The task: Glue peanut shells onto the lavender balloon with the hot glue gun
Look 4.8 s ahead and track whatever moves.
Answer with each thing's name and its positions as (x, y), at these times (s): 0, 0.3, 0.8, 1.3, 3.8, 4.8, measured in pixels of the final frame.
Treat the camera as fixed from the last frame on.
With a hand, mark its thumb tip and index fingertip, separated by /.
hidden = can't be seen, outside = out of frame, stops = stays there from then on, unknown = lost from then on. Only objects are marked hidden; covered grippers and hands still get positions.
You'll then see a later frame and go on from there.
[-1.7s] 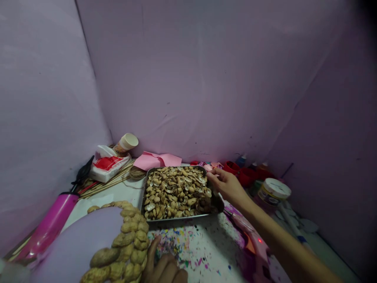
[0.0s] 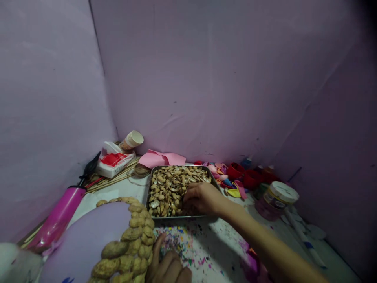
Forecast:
left hand: (176, 263)/(185, 276) (176, 264)/(184, 278) (176, 269)/(185, 282) outside (175, 260)/(183, 274) unknown
right hand: (188, 200)/(183, 202) (182, 206)/(174, 206) (193, 197)/(190, 199) (208, 235)/(205, 229) (172, 174)/(173, 170) (170, 170)/(170, 165)

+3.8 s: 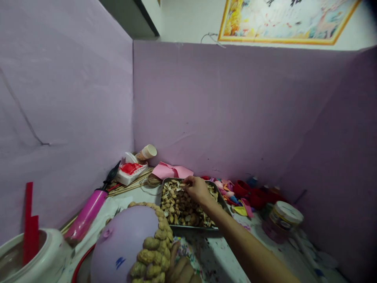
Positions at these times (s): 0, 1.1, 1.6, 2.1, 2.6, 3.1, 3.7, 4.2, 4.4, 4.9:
pink hot glue gun: outside outside outside outside outside outside outside (276, 262) (274, 261) (287, 254)
peanut shell half: hidden hidden hidden (200, 212) outside outside outside outside outside outside
right hand: (184, 185)/(184, 182) (181, 182)/(181, 178) (172, 181)/(173, 176) (195, 214)/(198, 216) outside outside outside (272, 273)/(284, 266) (272, 270)/(280, 258) (272, 251)/(263, 243)

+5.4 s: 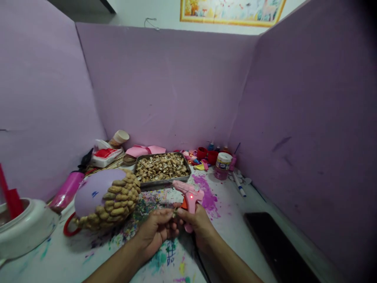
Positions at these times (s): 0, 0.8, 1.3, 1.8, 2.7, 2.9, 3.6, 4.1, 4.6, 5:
pink hot glue gun: (190, 196) (193, 194) (190, 198) (196, 205) (192, 208) (192, 208) (193, 206) (194, 205) (193, 207) (192, 209)
peanut shell half: (174, 213) (174, 213) (176, 219) (166, 203) stops
left hand: (177, 215)/(177, 216) (176, 216)/(174, 216) (178, 219)/(176, 222) (164, 206)/(163, 208) (164, 206)/(162, 207) (164, 206)/(163, 207) (165, 208)/(163, 209) (165, 207)/(162, 208) stops
right hand: (175, 211)/(176, 207) (178, 206)/(180, 205) (174, 210)/(179, 210) (194, 210)/(189, 222) (189, 215)/(190, 229) (189, 215)/(190, 231) (190, 212)/(191, 227) (191, 212)/(196, 236) (189, 216)/(187, 226) (188, 217)/(184, 224)

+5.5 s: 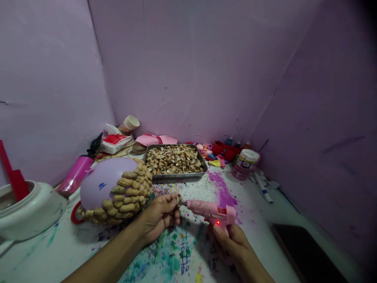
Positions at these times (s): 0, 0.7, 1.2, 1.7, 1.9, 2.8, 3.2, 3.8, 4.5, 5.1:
lavender balloon partly covered with peanut shells: (115, 189) (115, 189) (115, 189) (115, 189) (115, 189) (115, 189) (115, 189) (115, 189) (125, 193) (168, 210)
pink hot glue gun: (216, 214) (215, 214) (216, 212) (221, 208) (229, 195) (224, 199) (227, 200) stops
peanut shell half: (179, 200) (178, 198) (177, 197) (178, 197) (177, 197) (179, 197) (177, 198) (41, 115) (102, 145) (137, 163)
left hand: (182, 202)/(176, 205) (182, 199)/(177, 200) (182, 200)/(176, 202) (182, 200)/(175, 202) (181, 201)/(174, 203) (183, 202)/(175, 203) (182, 200)/(176, 204) (52, 124)/(50, 122) unknown
right hand: (213, 223)/(212, 241) (212, 224)/(211, 243) (212, 222)/(214, 242) (218, 212)/(211, 223) (224, 195)/(219, 205) (241, 206)/(236, 200) (241, 174)/(243, 166) (142, 207)/(157, 182) (137, 213)/(163, 174) (191, 236)/(197, 179)

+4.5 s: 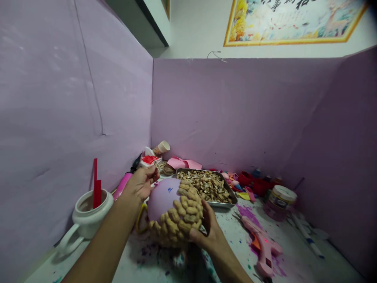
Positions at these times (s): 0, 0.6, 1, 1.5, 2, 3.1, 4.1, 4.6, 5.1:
lavender balloon partly covered with peanut shells: (175, 211) (214, 236) (215, 237) (218, 237) (222, 239) (220, 238) (220, 238) (221, 238) (220, 241)
peanut shell half: (171, 171) (190, 187) (200, 195) (216, 218) (220, 224) (221, 225) (221, 226) (222, 225) (231, 235)
right hand: (192, 231)/(201, 199) (243, 265)/(233, 210) (246, 268)/(235, 214) (247, 269)/(234, 214) (246, 271)/(234, 214) (253, 276)/(235, 215) (253, 275)/(236, 217) (254, 275)/(237, 216) (265, 280)/(238, 217)

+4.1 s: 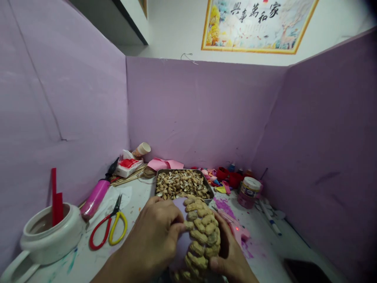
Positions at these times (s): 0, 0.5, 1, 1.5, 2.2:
peanut shell half: (188, 226) (189, 225) (193, 233) stops
left hand: (182, 222)/(182, 233) (178, 223)/(179, 234) (172, 206)/(170, 216) (177, 226)/(183, 234) (184, 237)/(193, 241)
right hand: (218, 267)/(210, 212) (218, 267)/(210, 212) (227, 270)/(211, 212) (232, 278)/(210, 213) (229, 277)/(211, 213)

